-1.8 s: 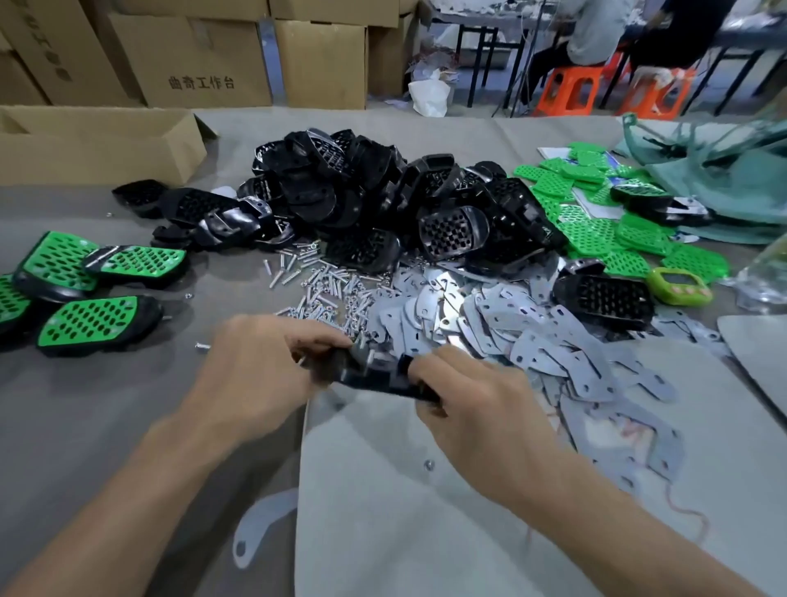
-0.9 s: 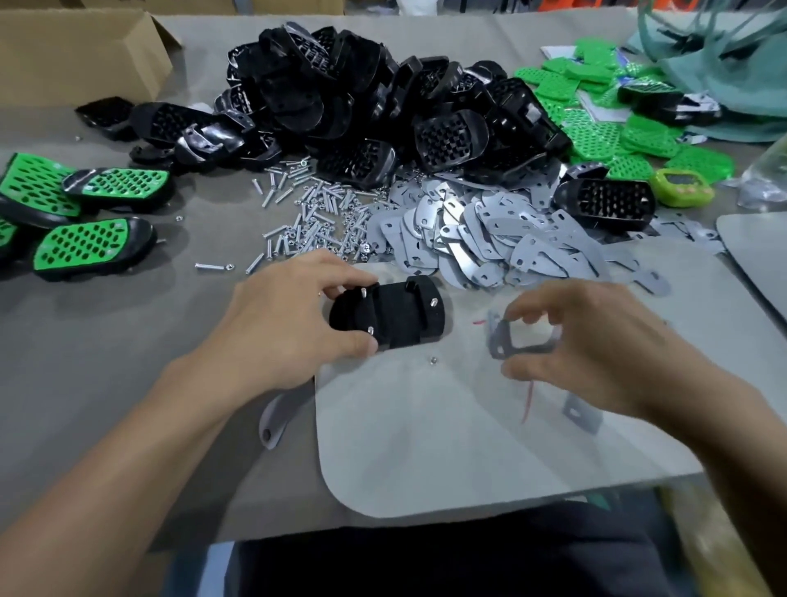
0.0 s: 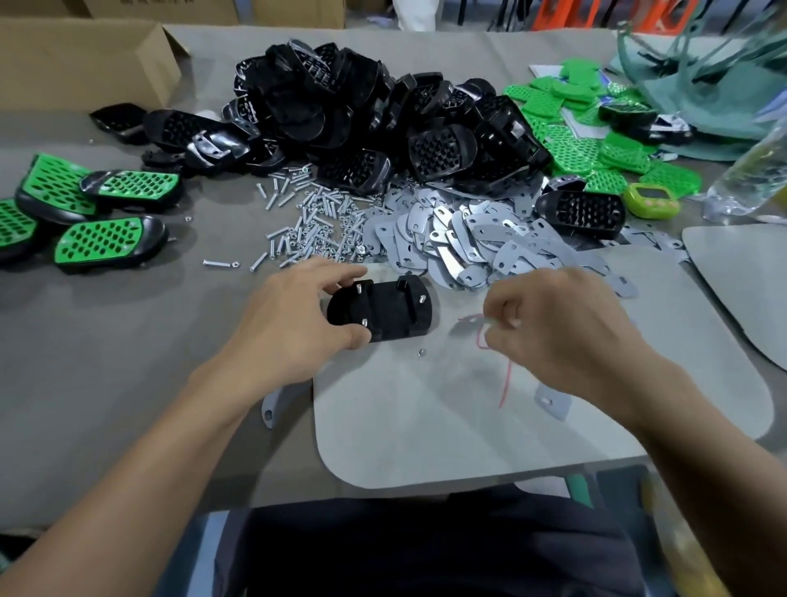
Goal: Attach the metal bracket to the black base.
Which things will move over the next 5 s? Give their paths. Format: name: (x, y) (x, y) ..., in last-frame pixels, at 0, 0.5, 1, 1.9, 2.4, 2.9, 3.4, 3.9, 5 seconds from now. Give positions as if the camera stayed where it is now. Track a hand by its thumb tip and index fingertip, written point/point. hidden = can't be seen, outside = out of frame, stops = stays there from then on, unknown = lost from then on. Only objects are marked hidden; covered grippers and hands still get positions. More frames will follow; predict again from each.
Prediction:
black plastic base: (380, 309) (387, 308) (383, 305) (386, 303) (388, 307) (388, 317) (387, 321) (356, 311) (355, 312)
L-shaped metal bracket: (482, 325) (381, 276) (377, 279) (400, 284) (399, 284) (395, 293) (395, 296) (367, 287) (356, 293)
left hand: (365, 335)/(367, 269) (368, 326)/(367, 251) (364, 324)/(370, 251) (378, 314)/(378, 258) (378, 317)/(378, 259) (405, 297)/(395, 263) (413, 298)/(392, 281) (398, 361)/(385, 333) (309, 291)/(294, 289)
right hand: (495, 328)/(500, 329) (399, 262)/(394, 278) (390, 262)/(395, 279) (442, 279)/(415, 264) (424, 310)/(418, 277) (408, 335)/(415, 299) (407, 334)/(415, 301) (380, 331)/(398, 306) (400, 330)/(390, 298)

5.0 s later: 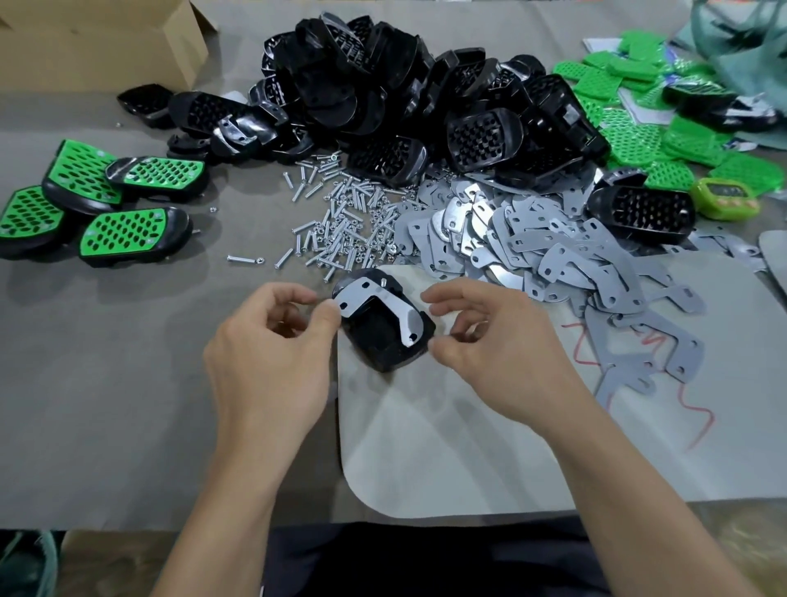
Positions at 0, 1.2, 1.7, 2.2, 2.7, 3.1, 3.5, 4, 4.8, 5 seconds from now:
left hand: (336, 299)/(320, 295) (351, 293)/(352, 271) (353, 301)/(348, 279) (410, 358)/(403, 339) (416, 348)/(403, 340) (410, 347)/(396, 344) (405, 361)/(390, 352) (415, 340)/(393, 337) (406, 331)/(398, 318) (391, 335)/(379, 314)
right hand: (432, 341)/(423, 307) (405, 286)/(406, 305) (403, 291)/(406, 311) (407, 292)/(416, 316) (405, 291)/(417, 312) (406, 284)/(422, 317) (407, 285)/(427, 318) (406, 284)/(439, 315) (404, 278)/(423, 311) (404, 278)/(416, 309)

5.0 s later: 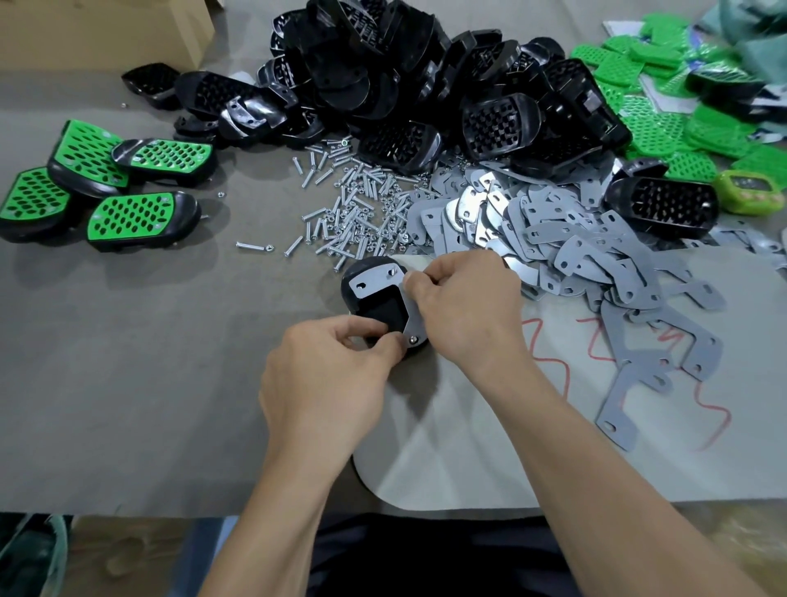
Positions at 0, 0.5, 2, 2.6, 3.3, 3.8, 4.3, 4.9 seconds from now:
black plastic base: (384, 306) (389, 309) (447, 325) (468, 324) stops
L-shaped metal bracket: (397, 283) (395, 282) (459, 309) (483, 309) (490, 315) stops
left hand: (406, 328)/(393, 305) (344, 275)/(342, 276) (425, 281)/(434, 272) (451, 293)/(455, 276) (440, 272)/(445, 258) (450, 218)/(460, 222) (454, 216)/(466, 218) (422, 196)/(436, 197)
right hand: (417, 269)/(430, 301) (415, 273)/(428, 302) (463, 294)/(459, 280) (491, 296)/(489, 306) (599, 260)/(580, 238) (588, 189)/(610, 194) (603, 175)/(586, 150) (558, 128)/(519, 140)

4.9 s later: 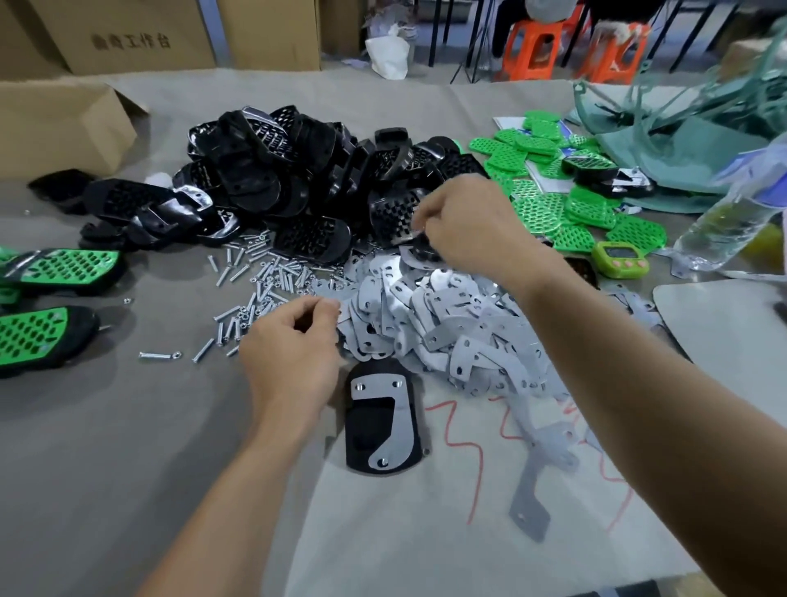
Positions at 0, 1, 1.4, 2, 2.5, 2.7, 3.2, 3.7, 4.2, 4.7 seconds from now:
L-shaped metal bracket: (401, 404) (401, 404) (401, 404) (401, 404) (401, 404) (401, 404) (401, 404) (405, 415) (408, 431) (403, 437)
L-shaped metal bracket: (409, 238) (351, 237) (350, 257) (367, 376) (352, 408) (355, 411) (358, 411) (360, 408) (364, 409) (362, 403)
left hand: (328, 294)/(340, 296) (333, 297)/(345, 315) (319, 288)/(329, 276) (367, 383)/(368, 371) (343, 388)/(341, 364) (360, 391)/(356, 378) (366, 392)/(361, 376) (381, 454)/(371, 364) (387, 438)/(354, 394) (372, 412)/(350, 458)
right hand: (446, 225)/(415, 235) (361, 229)/(371, 231) (369, 237)/(382, 251) (400, 386)/(394, 383) (381, 441)/(374, 445) (381, 457)/(373, 453) (385, 478)/(383, 448) (397, 469)/(393, 457) (370, 481)/(399, 393) (384, 474)/(390, 400)

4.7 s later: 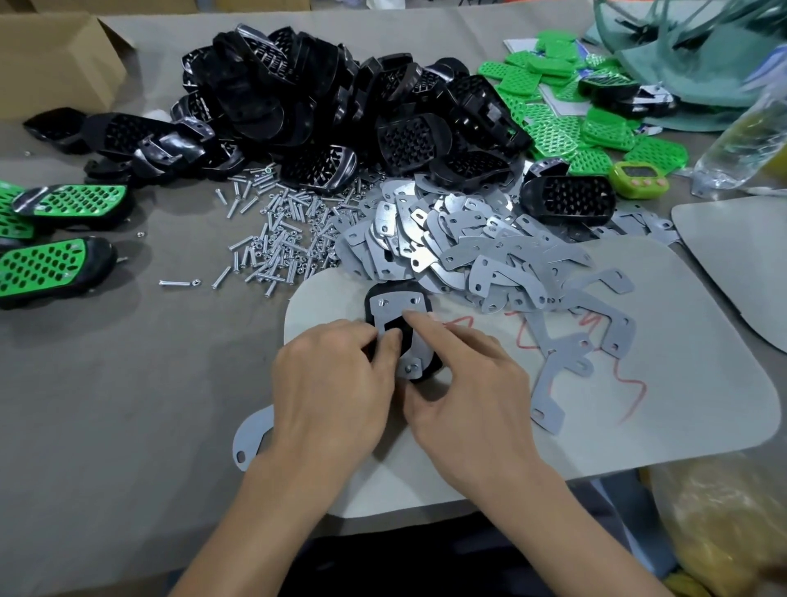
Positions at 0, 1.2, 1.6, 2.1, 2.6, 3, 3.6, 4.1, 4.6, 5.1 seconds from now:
L-shaped metal bracket: (422, 347) (421, 315) (420, 313) (422, 312) (428, 334) stops
left hand: (391, 324)/(372, 367) (390, 310)/(388, 294) (387, 310)/(386, 293) (395, 310)/(380, 300) stops
right hand: (405, 379)/(408, 312) (400, 316)/(423, 273) (417, 306)/(420, 308) (415, 313)/(420, 299) (432, 269)/(414, 266) (339, 216)/(327, 223) (306, 197)/(315, 210) (368, 191)/(360, 201) (427, 301)/(418, 290) (427, 295)/(420, 297)

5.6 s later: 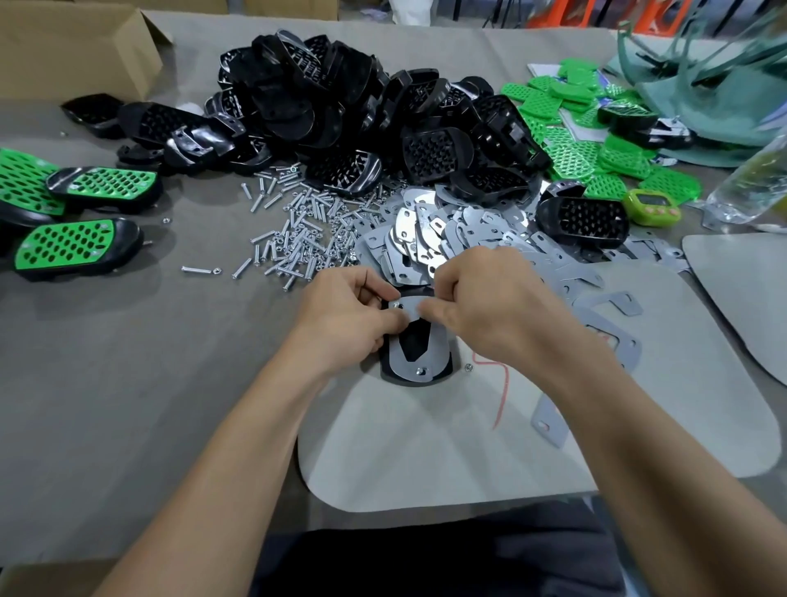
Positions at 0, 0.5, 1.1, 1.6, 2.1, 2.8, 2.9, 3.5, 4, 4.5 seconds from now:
right hand: (420, 299)/(458, 310) (468, 304)/(445, 316) (465, 317)/(427, 304) (452, 299)/(448, 310) (440, 292)/(450, 300) (437, 295)/(449, 299) (446, 294)/(446, 301) (433, 301)/(450, 307) (434, 299)/(446, 306) (444, 306)/(437, 309)

